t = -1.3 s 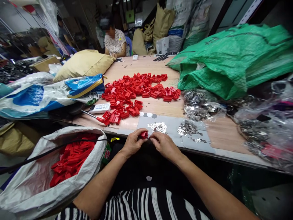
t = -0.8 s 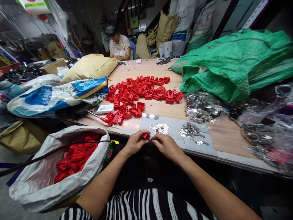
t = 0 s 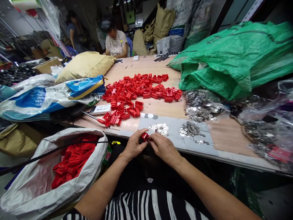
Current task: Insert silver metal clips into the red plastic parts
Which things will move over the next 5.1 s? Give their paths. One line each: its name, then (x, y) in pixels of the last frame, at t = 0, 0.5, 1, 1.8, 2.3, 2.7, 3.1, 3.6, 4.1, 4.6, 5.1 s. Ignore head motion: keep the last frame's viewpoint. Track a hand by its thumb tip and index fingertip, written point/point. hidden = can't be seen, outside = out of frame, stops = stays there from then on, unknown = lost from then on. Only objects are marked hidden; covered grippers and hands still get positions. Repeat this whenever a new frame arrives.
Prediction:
red plastic part: (145, 136) (144, 137) (145, 138) (146, 140) (138, 151) (136, 155) (138, 155) (137, 157) (122, 153) (124, 150) (133, 151)
small screwdriver: hidden hidden hidden hidden (150, 147) (146, 154) (147, 153) hidden hidden hidden hidden
left hand: (146, 141)/(148, 130) (145, 141)/(150, 131) (147, 141)/(149, 131) (148, 144)/(149, 137) (138, 147)/(138, 146) (132, 146)/(138, 149) (133, 145)/(139, 151) (134, 148)/(138, 150) (116, 147)/(123, 147) (129, 152)/(122, 142) (138, 154)/(133, 142)
right hand: (152, 141)/(148, 140) (152, 140)/(146, 138) (154, 143)/(150, 142) (154, 142)/(149, 141) (152, 152)/(147, 143) (143, 158)/(138, 148) (144, 158)/(139, 150) (139, 159)/(140, 154) (125, 155)/(124, 145) (129, 156)/(129, 144) (137, 152)/(136, 147)

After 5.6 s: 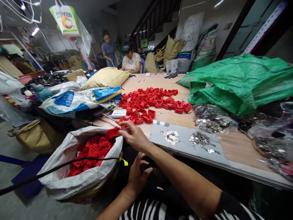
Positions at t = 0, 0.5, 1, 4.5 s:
small screwdriver: hidden (196, 178) (275, 208) hidden
left hand: (149, 167)/(144, 152) (140, 174)/(143, 164) (140, 173)/(142, 163) (145, 126)/(144, 117)
right hand: (120, 131)/(120, 127) (195, 178)/(187, 173) (259, 191)/(261, 193) (165, 169)/(167, 175)

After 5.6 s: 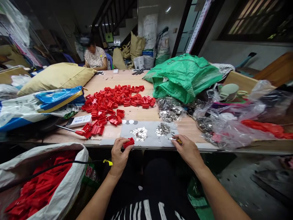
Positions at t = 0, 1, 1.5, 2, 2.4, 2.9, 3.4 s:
red plastic part: (129, 143) (135, 153) (138, 155) (139, 156) (140, 157) (140, 157) (142, 162)
small screwdriver: (177, 139) (148, 148) (148, 151) (150, 152) (151, 153) (151, 149) (151, 154)
left hand: (131, 144)/(129, 141) (135, 155)/(136, 150) (139, 156)/(139, 152) (140, 158)/(140, 154) (142, 159)/(141, 155) (140, 160)/(140, 155) (144, 164)/(144, 158)
right hand: (173, 139)/(173, 138) (144, 149)/(143, 149) (146, 152)/(144, 154) (149, 152)/(145, 154) (145, 152)/(146, 158) (145, 152)/(148, 152) (145, 157)/(150, 156)

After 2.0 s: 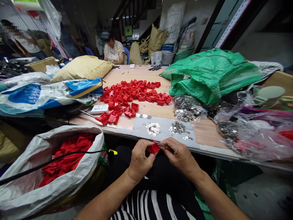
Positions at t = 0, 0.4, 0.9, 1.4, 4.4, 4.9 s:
red plastic part: (153, 148) (153, 149) (154, 149) (155, 154) hidden hidden
left hand: (153, 150)/(155, 146) (155, 152)/(155, 147) (154, 152)/(155, 147) (157, 156)/(158, 151) unknown

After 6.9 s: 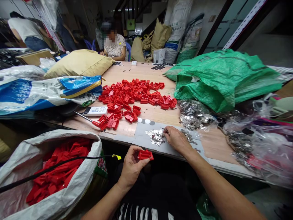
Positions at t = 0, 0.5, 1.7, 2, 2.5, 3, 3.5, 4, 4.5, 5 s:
red plastic part: (146, 155) (149, 148) (153, 145) (156, 147) (146, 142) (147, 141) (147, 141) (146, 146) (147, 148) (148, 146)
small screwdriver: hidden (173, 127) (168, 148) (169, 150) (161, 146) (156, 147) (153, 146) (161, 148) (156, 150) (160, 142)
left hand: (148, 159)/(142, 151) (152, 151)/(145, 143) (155, 146)/(151, 135) (158, 151)/(157, 138) (150, 147)/(149, 137) (150, 146)/(151, 135) (151, 146)/(152, 137) (152, 150)/(149, 142) (151, 151)/(150, 142) (147, 141)/(145, 140)
right hand: (166, 133)/(165, 133) (170, 130)/(168, 130) (161, 148)/(159, 151) (161, 154)/(162, 155) (160, 147)/(154, 143) (158, 147)/(152, 146) (156, 146)/(151, 147) (163, 150)/(158, 149) (156, 151)/(151, 149) (159, 145)/(155, 139)

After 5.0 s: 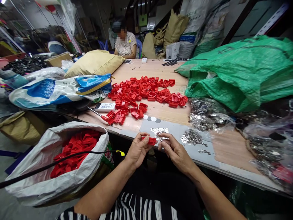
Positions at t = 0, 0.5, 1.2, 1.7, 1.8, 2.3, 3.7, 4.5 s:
red plastic part: (151, 141) (152, 144) (151, 145) (102, 135) (84, 143) hidden hidden hidden
red plastic part: hidden hidden hidden hidden hidden (135, 115) (157, 150) (163, 153)
small screwdriver: (163, 139) (160, 144) hidden hidden hidden hidden (213, 155) (174, 154)
left hand: (149, 137)/(148, 136) (148, 139)/(152, 139) (148, 140)/(151, 142) (130, 142)/(137, 139) (130, 143)/(137, 142) (131, 141)/(137, 142) (164, 157)/(159, 146) (169, 159)/(169, 149)
right hand: (162, 142)/(158, 136) (158, 146)/(153, 138) (159, 140)/(155, 145) (111, 141)/(105, 136) (105, 139)/(99, 130) (137, 122)/(134, 116) (209, 152)/(208, 151) (172, 154)/(167, 156)

